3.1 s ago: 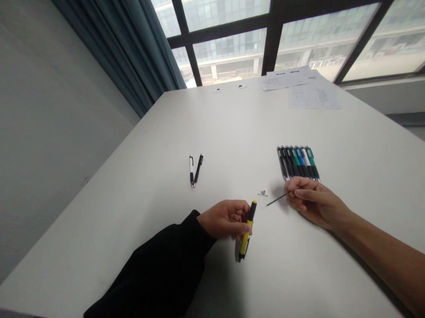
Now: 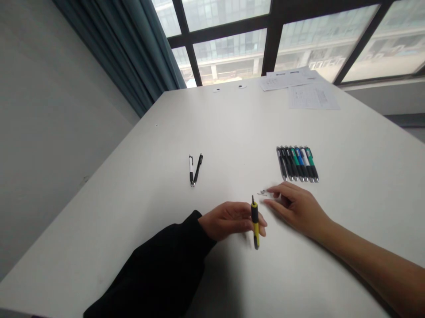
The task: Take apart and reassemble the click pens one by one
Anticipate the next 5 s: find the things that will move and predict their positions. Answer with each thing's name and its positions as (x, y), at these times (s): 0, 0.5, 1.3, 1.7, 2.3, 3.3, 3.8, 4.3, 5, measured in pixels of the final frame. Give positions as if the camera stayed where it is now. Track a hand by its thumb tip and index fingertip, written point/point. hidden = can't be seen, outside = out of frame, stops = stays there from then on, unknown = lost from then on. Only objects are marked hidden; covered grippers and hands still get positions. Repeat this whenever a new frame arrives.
small pen spring: (262, 194) (266, 196) hidden hidden hidden (277, 203) (273, 206) hidden hidden
silver pen tip cone: (262, 191) (262, 191) (262, 191) (262, 191) (262, 191) (262, 191) (262, 191) (262, 191) (277, 195)
left hand: (254, 225)/(263, 229) (257, 231)/(258, 225) (268, 234)/(261, 228) (269, 231)/(264, 228) (257, 225)/(260, 223) (259, 232)/(260, 232) (260, 232)/(260, 232) (261, 231)/(261, 230) (259, 228)/(259, 229)
right hand: (267, 200)/(266, 193) (269, 202)/(269, 202) (274, 201)/(276, 209) (272, 200)/(276, 209) (262, 238)/(257, 235) (282, 194)/(279, 197) (277, 203)/(274, 205) (274, 207)/(267, 198) (280, 195)/(277, 193)

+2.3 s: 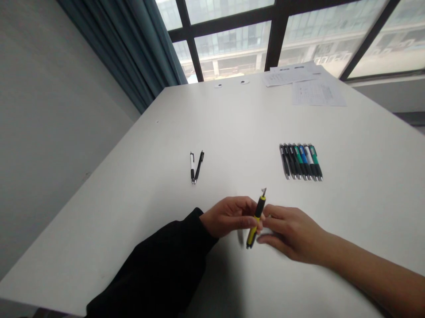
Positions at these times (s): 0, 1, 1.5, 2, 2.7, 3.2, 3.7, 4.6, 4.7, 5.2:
yellow click pen barrel with black grip: (256, 221) (254, 230) (254, 230) (255, 229) (254, 227) (253, 229) (253, 229) (252, 228) (252, 227) (249, 219)
silver pen tip cone: (264, 189) (264, 189) (264, 189) (264, 189) (279, 194) (275, 201) (274, 205) (274, 207) stops
left hand: (258, 225)/(261, 222) (260, 231)/(261, 231) (261, 231)/(260, 231) (261, 230)/(262, 229) (260, 228)/(260, 228) (261, 227)/(260, 229) (261, 227)/(260, 230) (262, 227)/(257, 229) (263, 227)/(257, 229) (262, 220)/(257, 223)
right hand: (263, 237)/(258, 233) (284, 193)/(280, 196) (279, 202)/(276, 204) (276, 206)/(268, 197) (282, 194)/(279, 192) (278, 201)/(274, 201) (277, 205)/(272, 204) (274, 208)/(272, 209) (274, 209)/(272, 211) (273, 210)/(274, 213)

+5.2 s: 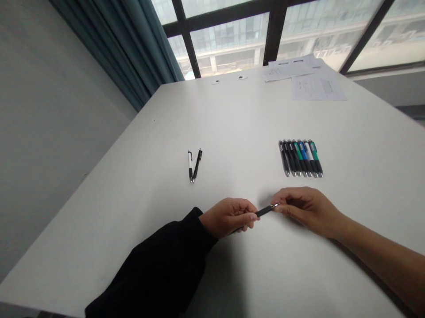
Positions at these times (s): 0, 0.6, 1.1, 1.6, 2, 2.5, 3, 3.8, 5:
yellow click pen barrel with black grip: (250, 217) (250, 218) (252, 219) (252, 216) (251, 199) (252, 204) (252, 205) (271, 166) (277, 156)
left hand: (263, 218)/(258, 221) (263, 220)/(258, 224) (266, 223)/(258, 224) (264, 229)/(257, 219) (242, 188)/(231, 173) (250, 192)/(243, 175) (250, 192)/(245, 178) (241, 184)/(231, 173) (203, 171)/(201, 169)
right hand: (274, 208)/(275, 210) (276, 214)/(275, 211) (274, 209)/(286, 222) (271, 207)/(287, 222) (265, 220)/(280, 231) (259, 234)/(272, 246) (259, 234)/(273, 244) (277, 187)/(281, 195) (277, 176)/(279, 184)

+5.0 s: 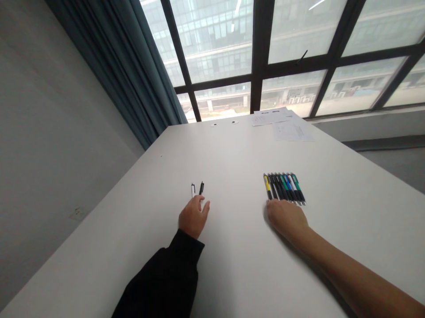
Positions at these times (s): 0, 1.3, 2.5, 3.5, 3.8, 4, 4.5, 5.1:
black click pen barrel: (201, 192) (252, 217) (253, 213) (253, 215) (253, 216) (254, 216) (253, 217) (259, 219)
left hand: (206, 202)/(204, 201) (239, 222)/(237, 218) (232, 212)/(231, 219) (232, 212)/(232, 224) (233, 211)/(233, 226) (232, 211)/(232, 227) (231, 209)/(231, 231) (247, 230)/(245, 222)
right hand: (270, 205)/(273, 212) (273, 215)/(270, 217) (275, 210)/(277, 218) (275, 210)/(279, 226) (275, 210)/(279, 228) (276, 211)/(280, 231) (275, 212)/(282, 238) (276, 209)/(276, 222)

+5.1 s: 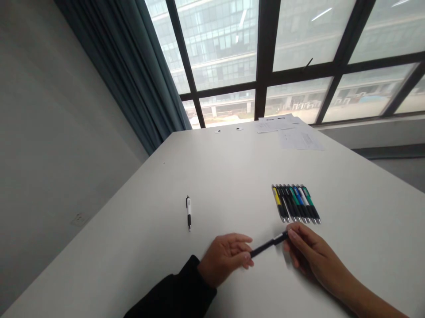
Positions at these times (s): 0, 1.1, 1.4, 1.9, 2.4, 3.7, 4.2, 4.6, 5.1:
black click pen barrel: (269, 244) (257, 246) (256, 257) (254, 262) (254, 263) (253, 262) (255, 265) (251, 259) (240, 268)
silver pen tip cone: hidden hidden hidden (276, 258) (276, 260) (279, 248) stops
small pen spring: hidden hidden hidden hidden hidden hidden hidden (276, 260) (274, 269)
left hand: (255, 257)/(252, 245) (251, 245)/(247, 243) (264, 265)/(262, 251) (262, 266)/(257, 269) (259, 268)/(255, 271) (256, 263)/(253, 272) (258, 266)/(255, 275) (256, 262)/(255, 266) (263, 270)/(258, 276)
right hand: (288, 232)/(287, 246) (279, 241)/(290, 272) (275, 245)/(289, 273) (273, 261)/(276, 263) (275, 265)/(275, 262) (283, 251)/(275, 250) (280, 269)/(274, 269) (283, 264)/(283, 269) (283, 274)/(280, 278)

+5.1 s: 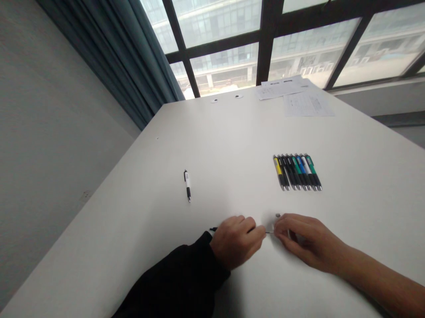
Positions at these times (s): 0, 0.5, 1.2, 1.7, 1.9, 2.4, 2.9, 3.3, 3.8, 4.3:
black click pen barrel: (239, 231) hidden hidden (239, 235) (238, 233) (237, 229) (236, 224) (255, 232) (271, 231) (275, 222)
small pen spring: (272, 232) (275, 226) (278, 218) stops
thin ink refill: (268, 232) (268, 234) (265, 235) (271, 238) (276, 230) (279, 220) stops
left hand: (261, 233)/(256, 237) (264, 237)/(252, 239) (262, 237)/(251, 240) (270, 241)/(257, 242) (260, 233)/(250, 235) (257, 228)/(252, 229) (251, 229)/(262, 219) (267, 238)/(276, 226) (272, 247)/(267, 226) (255, 225)/(254, 219)
right hand: (281, 236)/(278, 239) (288, 237)/(289, 241) (288, 220)/(290, 225) (282, 240)/(282, 247) (296, 230)/(300, 238) (296, 223)/(301, 230) (297, 222)/(301, 227) (282, 236)/(288, 243) (295, 234)/(296, 239) (303, 229)/(309, 231)

